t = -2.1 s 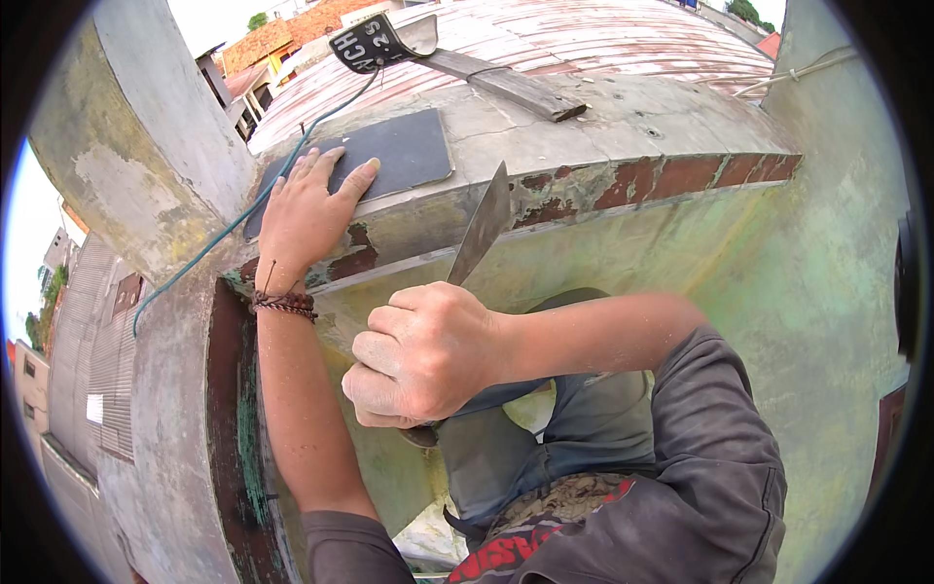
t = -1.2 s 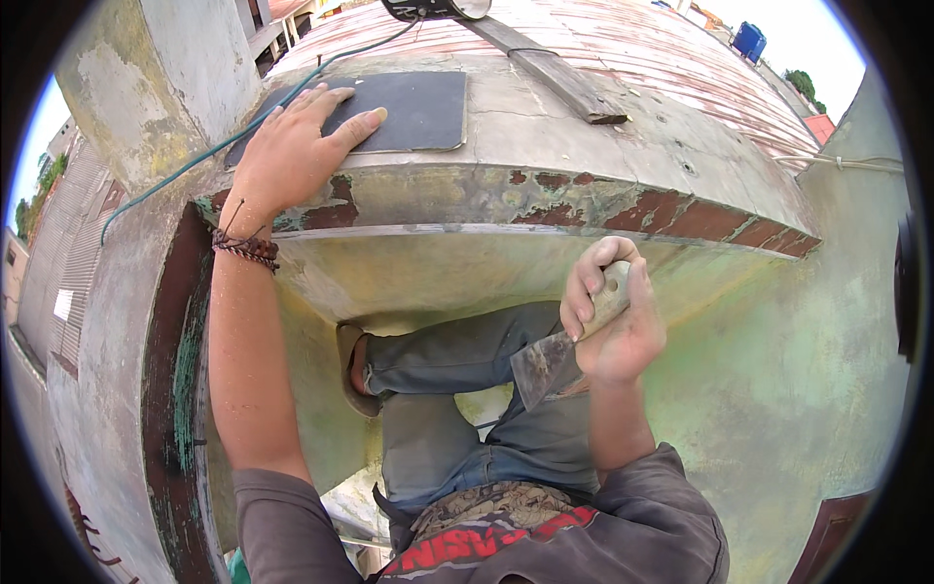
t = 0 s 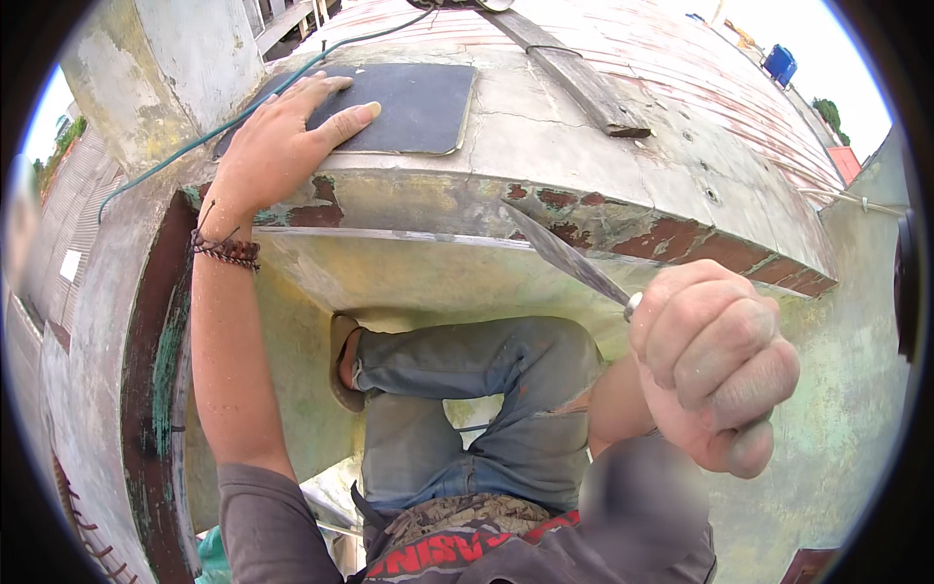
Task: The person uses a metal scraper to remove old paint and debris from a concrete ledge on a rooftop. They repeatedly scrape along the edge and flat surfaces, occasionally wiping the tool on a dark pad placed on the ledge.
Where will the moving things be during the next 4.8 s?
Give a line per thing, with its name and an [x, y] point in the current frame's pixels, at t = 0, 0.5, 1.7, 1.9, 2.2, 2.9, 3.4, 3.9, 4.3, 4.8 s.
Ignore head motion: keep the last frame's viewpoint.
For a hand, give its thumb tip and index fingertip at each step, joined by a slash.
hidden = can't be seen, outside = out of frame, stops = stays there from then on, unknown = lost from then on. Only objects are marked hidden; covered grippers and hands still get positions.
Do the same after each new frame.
metal scraper with wooden handle: [606, 288] [643, 293] [680, 312] [672, 275] [607, 268] [535, 386] [515, 379] [511, 394] [513, 407] [507, 408]
right hand: [740, 463]/[717, 426] [747, 462]/[728, 424] [806, 417]/[771, 397] [807, 371]/[779, 363] [774, 400]/[732, 370] [488, 399]/[506, 387] [494, 383]/[507, 368] [521, 364]/[502, 367] [510, 365]/[505, 366] [505, 365]/[499, 364]

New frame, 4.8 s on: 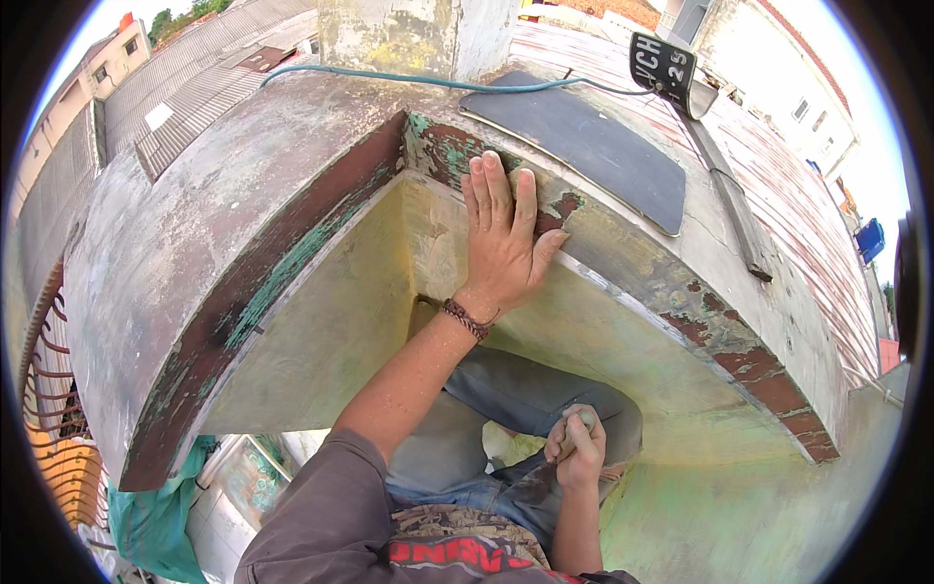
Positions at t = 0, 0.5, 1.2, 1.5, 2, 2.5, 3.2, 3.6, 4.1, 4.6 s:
metal scraper with wooden handle: [558, 453] [560, 467] [633, 459] [640, 414] [541, 453] [678, 435] [684, 410] [605, 429] [717, 542] [658, 489]
left hand: [565, 235]/[522, 163] [573, 280]/[542, 213] unknown
right hand: [574, 416]/[567, 413] [596, 420]/[581, 418] [709, 440]/[690, 436] [682, 440]/[668, 429] [575, 494]/[548, 457] [645, 451]/[646, 426] [650, 442]/[646, 417] [581, 468]/[575, 447] [683, 564]/[696, 546] [620, 516]/[632, 503]

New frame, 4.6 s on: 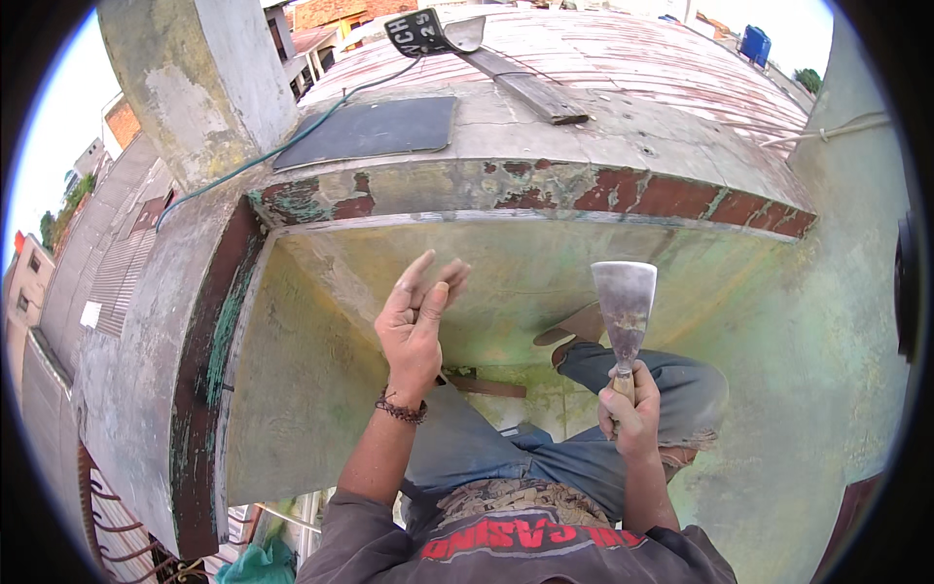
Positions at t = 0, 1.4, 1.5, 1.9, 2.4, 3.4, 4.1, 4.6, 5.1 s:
metal scraper with wooden handle: [625, 347] [594, 328] [598, 326] [599, 312] [616, 309] [554, 365] [565, 374] [682, 274] [704, 257]
left hand: [438, 286]/[424, 246] [475, 318]/[482, 303] [500, 315]/[503, 299] [554, 196]/[529, 132] [553, 196]/[526, 136] [598, 203]/[585, 141] [545, 197]/[576, 130] [551, 207]/[568, 126] [574, 203]/[576, 128]
right hand: [606, 391]/[612, 375] [577, 368]/[576, 354] [584, 365]/[579, 350] [593, 350]/[580, 337] [605, 342]/[595, 329] [551, 388]/[545, 391] [587, 384]/[586, 374] [773, 285]/[747, 288] [788, 282]/[770, 291]

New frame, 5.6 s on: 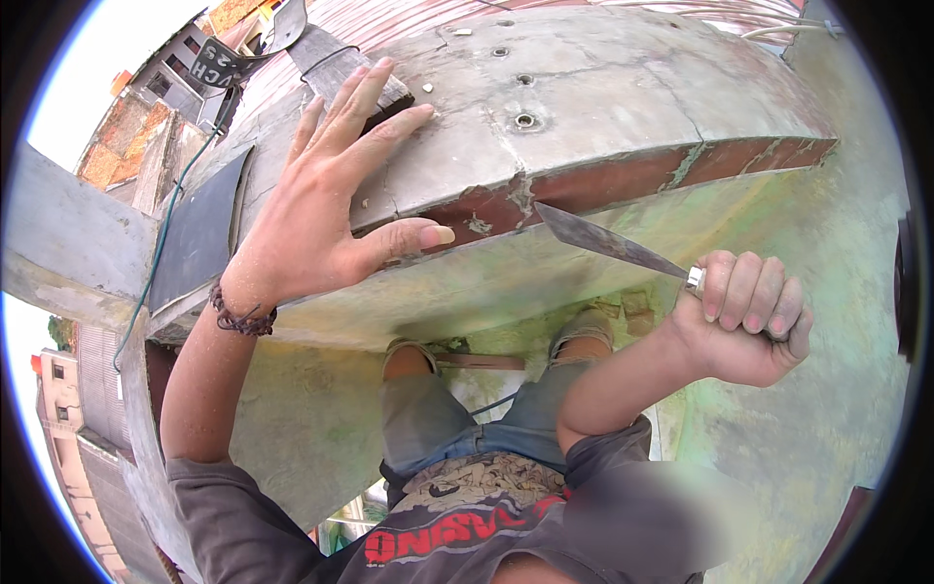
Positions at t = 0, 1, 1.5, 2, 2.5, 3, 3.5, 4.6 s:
metal scraper with wooden handle: [664, 266] [656, 281] [651, 274] [512, 332] [424, 321] [422, 326] [427, 319] [429, 326]
left hand: [438, 240]/[417, 112] [436, 234]/[418, 106] [440, 227]/[417, 101] [435, 197]/[408, 91] [420, 158]/[403, 77] [422, 160]/[407, 76] unknown
right hand: [807, 318]/[774, 337] [807, 353]/[766, 369] [820, 354]/[768, 364] [391, 462]/[438, 451] [314, 371]/[344, 377] [325, 375]/[347, 381] [334, 358]/[353, 366] [339, 372]/[356, 378]

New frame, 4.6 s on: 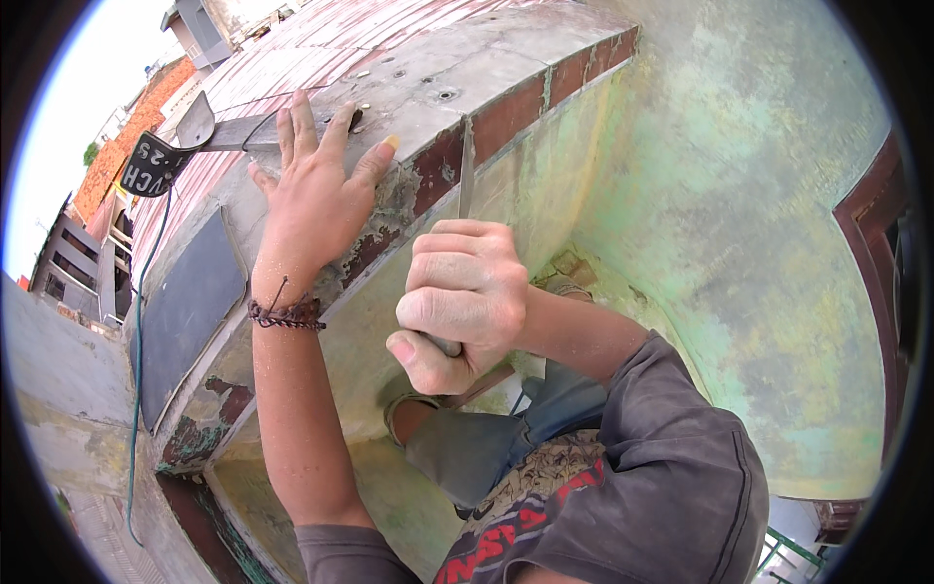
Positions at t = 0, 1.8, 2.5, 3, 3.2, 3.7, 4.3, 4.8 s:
metal scraper with wooden handle: [466, 204] [468, 204] [470, 192] [470, 192] [474, 187] [468, 296] [508, 372] [487, 379]
right hand: [404, 313]/[424, 302] [404, 336]/[437, 326] [404, 306]/[430, 296] [401, 322]/[423, 308] [407, 318]/[430, 305] [415, 283]/[437, 273] [467, 399]/[493, 380] [470, 408]/[471, 370]

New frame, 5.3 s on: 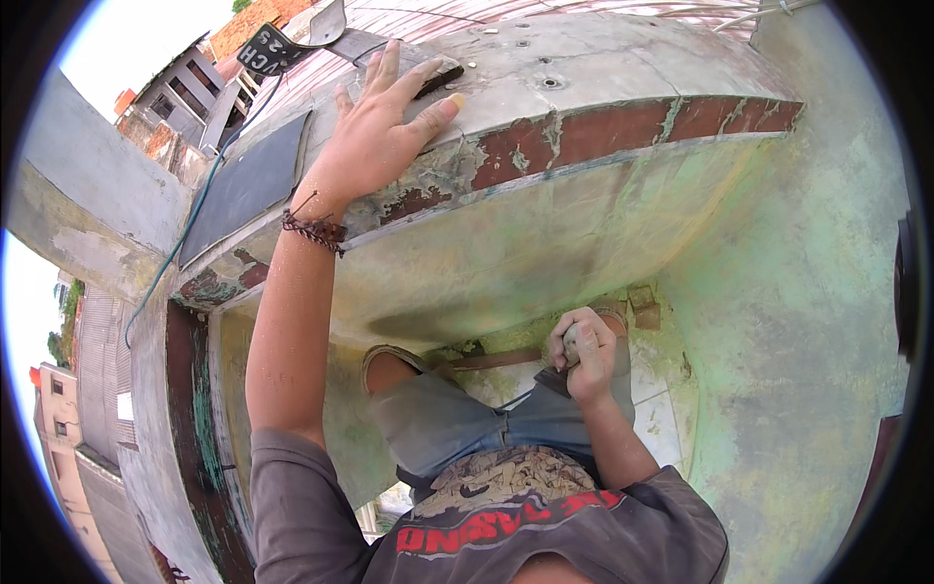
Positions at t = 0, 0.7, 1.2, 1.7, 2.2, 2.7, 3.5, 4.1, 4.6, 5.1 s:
metal scraper with wooden handle: [569, 355] [608, 278] [563, 236] [458, 209] [454, 211] [485, 213] [518, 274] [571, 349] [558, 356] [565, 369]
left hand: [453, 108]/[432, 62] [414, 105]/[398, 60] [410, 113]/[385, 82] [415, 114]/[384, 88] [414, 112]/[386, 100] [416, 117]/[388, 95] [408, 117]/[386, 108] [445, 214]/[423, 171] [416, 280]/[364, 249] [412, 274]/[351, 257]
right hand: [586, 319]/[562, 330] [755, 260]/[705, 281] [768, 275]/[684, 289] [685, 306]/[575, 282] [650, 323]/[560, 295] [698, 293]/[592, 283] [504, 273]/[494, 281] [597, 306]/[595, 316] [568, 325]/[576, 331] [584, 323]/[586, 339]

